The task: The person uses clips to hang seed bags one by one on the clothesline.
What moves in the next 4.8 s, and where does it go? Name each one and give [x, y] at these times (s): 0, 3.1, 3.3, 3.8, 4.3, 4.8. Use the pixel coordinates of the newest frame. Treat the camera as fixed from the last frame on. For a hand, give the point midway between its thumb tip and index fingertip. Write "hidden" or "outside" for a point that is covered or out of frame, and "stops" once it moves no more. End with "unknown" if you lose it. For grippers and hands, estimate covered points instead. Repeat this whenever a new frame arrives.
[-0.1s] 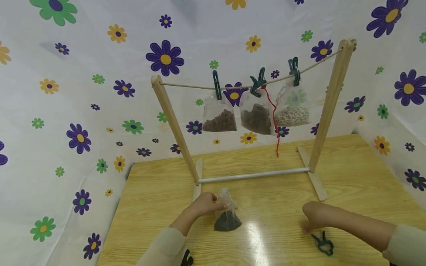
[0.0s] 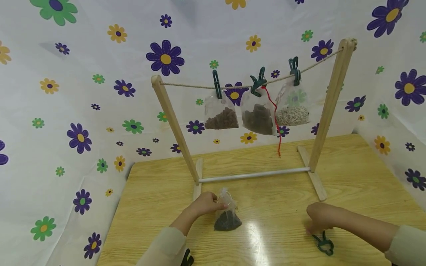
clear bag of dark seeds: [228, 215] [229, 217] [228, 214] [220, 188] [205, 167] [202, 154]
dark green clip: [324, 245] hidden [299, 207] [278, 193] [257, 182] [237, 160]
left hand: [215, 198] [221, 205] [221, 202] [211, 181] [197, 156] [194, 144]
right hand: [297, 223] [297, 210] [290, 207] [262, 196] [242, 184] [224, 168]

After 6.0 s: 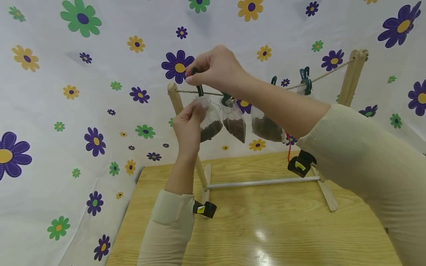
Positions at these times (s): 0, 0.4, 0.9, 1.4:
dark green clip: [199, 84] [203, 90] [202, 91] [204, 95]
right hand: [183, 84] [189, 89] [190, 92] unknown

